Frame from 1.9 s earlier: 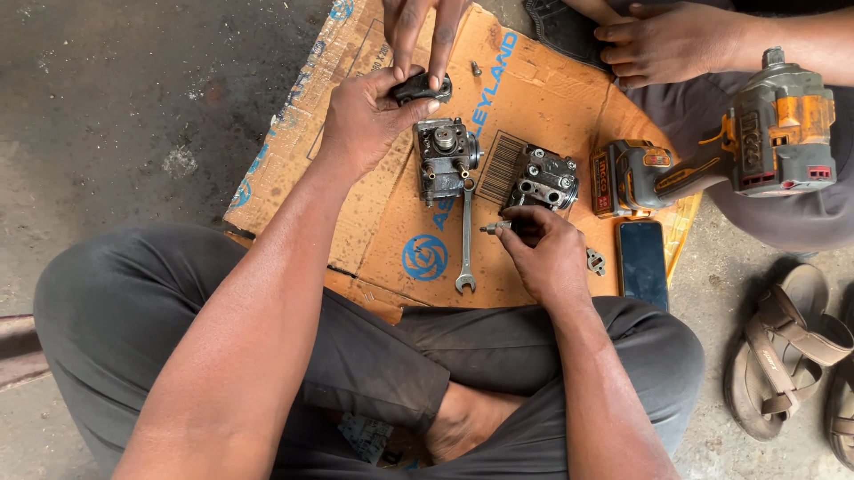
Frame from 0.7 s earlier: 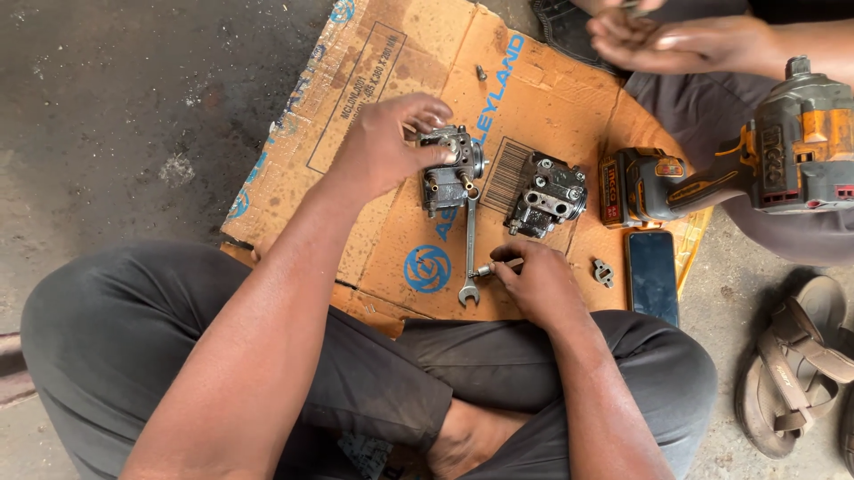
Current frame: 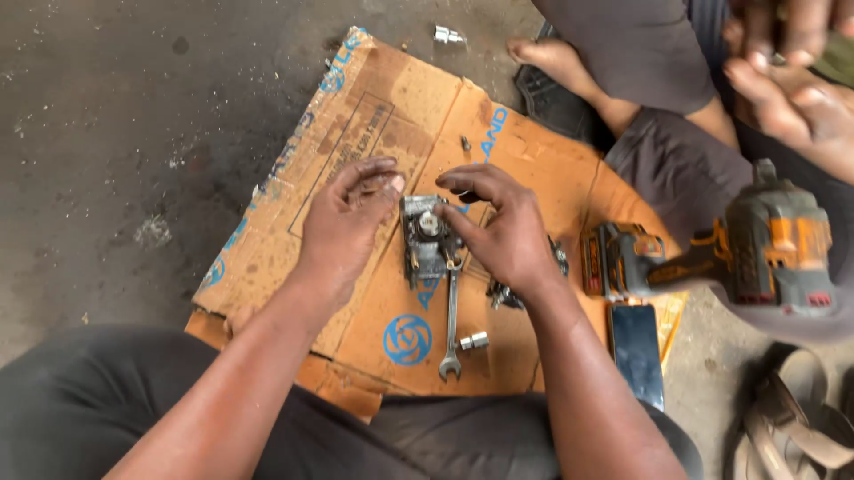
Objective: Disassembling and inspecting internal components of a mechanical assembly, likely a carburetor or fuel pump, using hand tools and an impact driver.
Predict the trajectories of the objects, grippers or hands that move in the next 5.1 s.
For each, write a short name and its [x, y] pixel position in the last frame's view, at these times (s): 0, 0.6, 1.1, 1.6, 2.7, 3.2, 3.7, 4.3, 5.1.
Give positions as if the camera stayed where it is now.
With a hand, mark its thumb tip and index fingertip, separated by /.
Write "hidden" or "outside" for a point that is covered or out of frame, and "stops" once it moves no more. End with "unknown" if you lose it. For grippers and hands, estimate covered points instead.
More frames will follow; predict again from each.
small oval metal plate with holes: [428, 223] [428, 223] [414, 217] [419, 215] [437, 183] [443, 186] stops
left hand: [404, 191]/[400, 168] [380, 173]/[386, 159] [383, 192]/[395, 184] [386, 189]/[398, 182] [426, 191]/[430, 168] [430, 190]/[435, 171] stops
right hand: [442, 211]/[445, 184] [425, 225]/[424, 192] [424, 229]/[422, 205] [428, 226]/[443, 204] [448, 198]/[475, 161] [454, 193]/[475, 156] [450, 189]/[483, 167] [470, 160]/[487, 157] [452, 191]/[483, 157]

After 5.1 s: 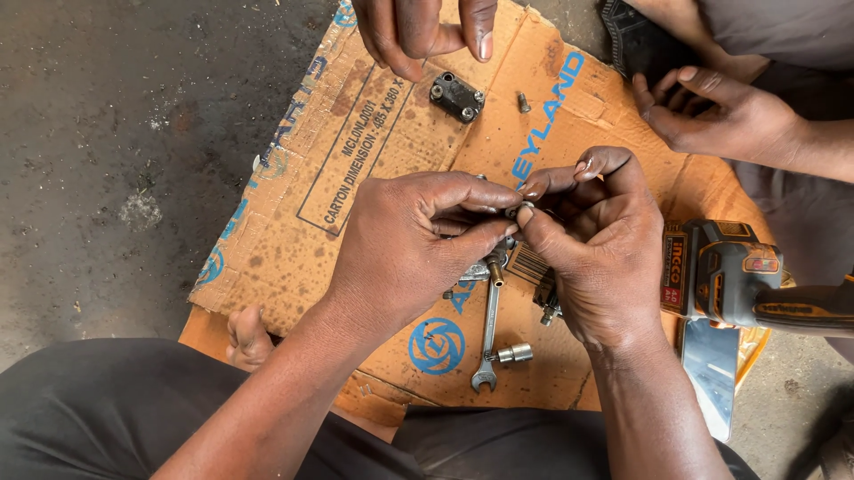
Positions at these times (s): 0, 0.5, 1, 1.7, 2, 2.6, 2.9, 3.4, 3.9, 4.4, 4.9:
small oval metal plate with holes: [522, 208] [518, 216] [520, 214] [478, 149] [478, 150] [481, 150] [482, 151] [502, 195] [503, 196] hidden hidden
round metal piston with short stem: hidden hidden hidden [474, 222] [478, 218] [485, 212] [509, 197] stops
left hand: [511, 228]/[517, 200] [513, 228]/[520, 201] [509, 230]/[516, 203] [467, 170]/[469, 134] [467, 170]/[468, 133] [473, 173]/[471, 138] [473, 174]/[474, 139] [493, 206]/[500, 182] [493, 216]/[495, 191] [495, 217]/[504, 182] [493, 201]/[494, 182]
right hand: [527, 217]/[579, 175] [529, 215]/[580, 176] [525, 221]/[576, 177] [480, 249]/[498, 203] [484, 242]/[497, 204] [495, 237]/[517, 201] [518, 226]/[552, 172] [511, 229]/[552, 155] [515, 232]/[528, 180] [525, 228]/[531, 188] [536, 190]/[514, 182]

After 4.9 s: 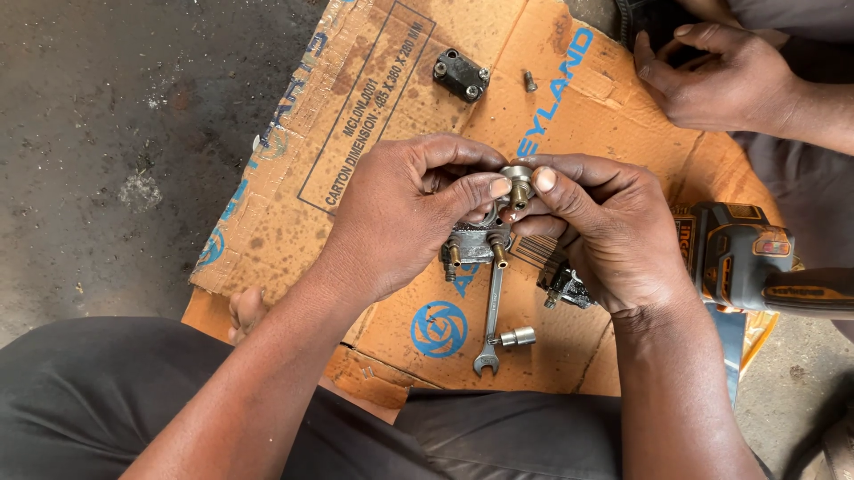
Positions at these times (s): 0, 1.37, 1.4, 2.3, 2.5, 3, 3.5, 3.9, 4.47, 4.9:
small oval metal plate with holes: hidden hidden hidden [504, 163] [498, 156] [466, 133] [468, 133] [469, 131] [477, 135] [488, 147]
round metal piston with short stem: [518, 184] [517, 190] [518, 190] [508, 168] [502, 161] [469, 132] [470, 133] [471, 131] [479, 137] [491, 150]
metal coil spring: [476, 210] [476, 210] [476, 210] [476, 210] [476, 210] [476, 207] [519, 180] [547, 162] [537, 154] [528, 138]
left hand: [501, 185]/[502, 167] [501, 182]/[503, 185] [501, 183]/[503, 185] [506, 184]/[504, 152] [503, 176]/[492, 143] [474, 149]/[462, 113] [477, 150]/[474, 115] [480, 148]/[476, 113] [487, 154]/[484, 122] [499, 163]/[506, 133]
right hand: [545, 176]/[523, 168] [540, 172]/[525, 186] [540, 172]/[524, 186] [515, 192]/[525, 158] [525, 193]/[541, 142] [480, 226]/[488, 188] [536, 185]/[539, 162] [580, 150]/[555, 130] [554, 171]/[560, 128] [532, 161]/[548, 122]

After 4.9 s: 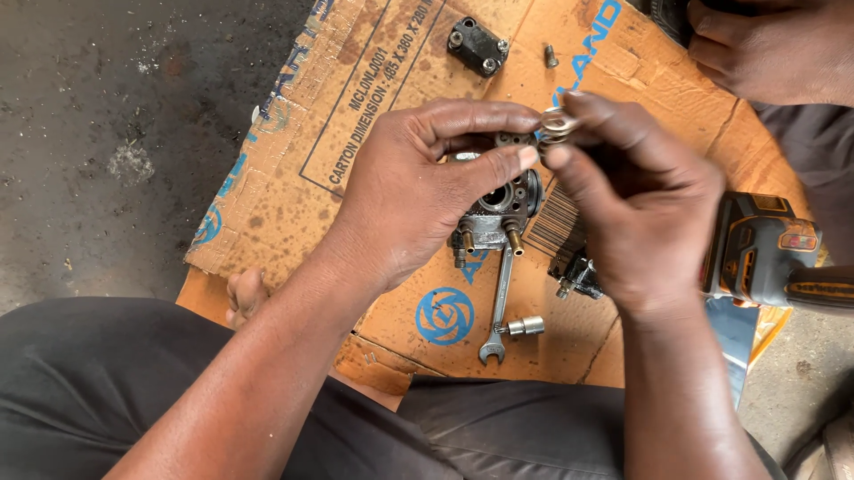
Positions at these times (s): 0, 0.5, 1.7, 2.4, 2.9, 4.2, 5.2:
metal coil spring: [556, 129] [537, 133] [515, 109] [511, 109] [510, 111] [498, 114] [513, 109]
metal valve plunger with flat head: [492, 197] [492, 197] [492, 197] [492, 197] [492, 197] [492, 197] [545, 197]
left hand: [524, 156]/[533, 123] [525, 144]/[520, 113] [507, 114]/[502, 85] [501, 112]/[496, 85] [498, 112]/[496, 87] [493, 114]/[490, 92] [506, 115]/[501, 98]
right hand: [558, 155]/[578, 112] [550, 165]/[560, 128] [497, 196]/[502, 180] [492, 208]/[501, 180] [507, 208]/[507, 210] [510, 202]/[528, 190] [576, 191]/[573, 179]

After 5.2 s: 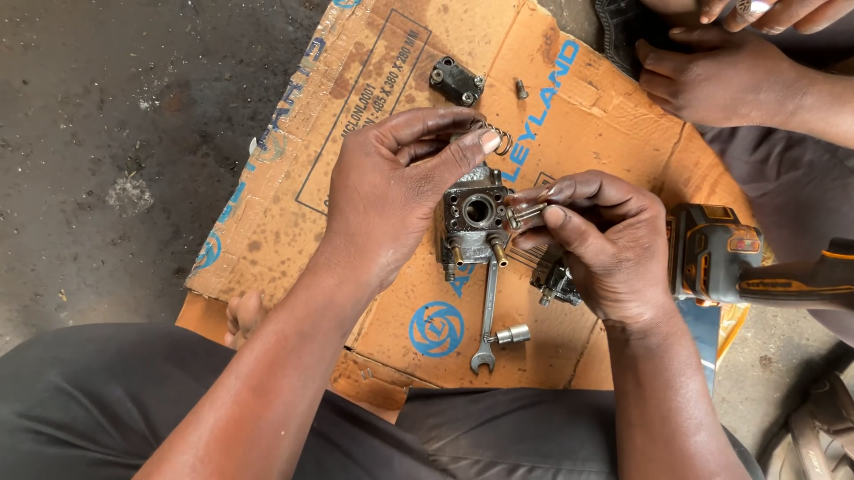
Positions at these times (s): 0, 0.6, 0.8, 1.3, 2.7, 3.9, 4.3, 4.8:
round metal piston with short stem: hidden hidden hidden hidden [509, 162] [507, 144] [511, 143] [505, 148]
metal coil spring: [495, 139] [505, 141] [506, 142] [513, 148] [527, 160] [534, 168] [536, 164] [532, 172]
metal valve plunger with flat head: [527, 213] [542, 205] [543, 206] [535, 203] [548, 164] [543, 176] [543, 171] [540, 180]
left hand: [490, 144]/[484, 127] [493, 148]/[489, 130] [494, 150]/[490, 130] [495, 147]/[493, 129] [504, 171]/[507, 142] [492, 139]/[501, 123] [498, 143]/[502, 124] [490, 142]/[497, 129]
right hand: [555, 207]/[552, 196] [560, 232]/[563, 175] [564, 234]/[567, 174] [549, 210]/[556, 185] [550, 191]/[573, 163] [539, 198]/[563, 169] [543, 191]/[561, 169] [525, 199]/[548, 182]

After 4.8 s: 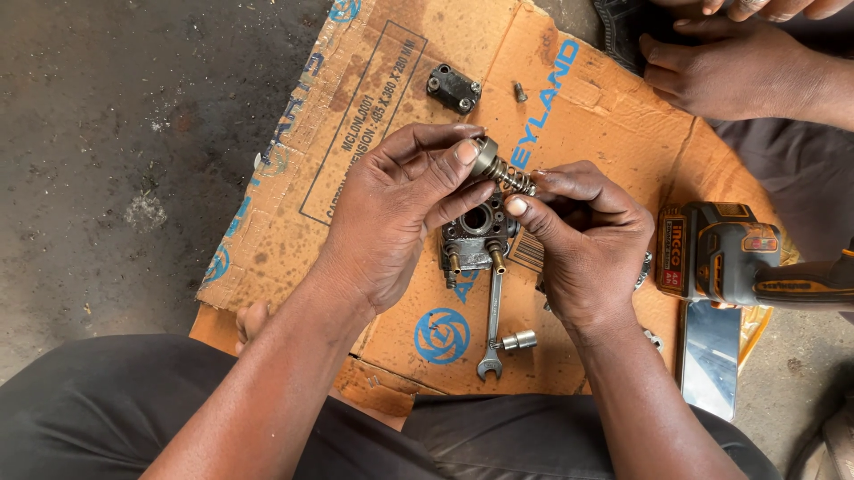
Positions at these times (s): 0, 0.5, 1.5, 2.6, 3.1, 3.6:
round metal piston with short stem: [483, 157] [476, 158] [456, 201] hidden hidden hidden
metal valve plunger with flat head: [527, 187] [517, 185] [508, 185] [511, 191] [501, 199] [422, 114]
left hand: [465, 152]/[475, 139] [459, 148]/[468, 143] [517, 207]/[509, 143] [516, 223]/[521, 159] [501, 217]/[526, 154] [434, 145]/[438, 98]
right hand: [513, 206]/[535, 188] [506, 206]/[529, 185] [535, 189]/[512, 166] [531, 184]/[541, 167] [529, 180]/[508, 169] [530, 197]/[529, 180]

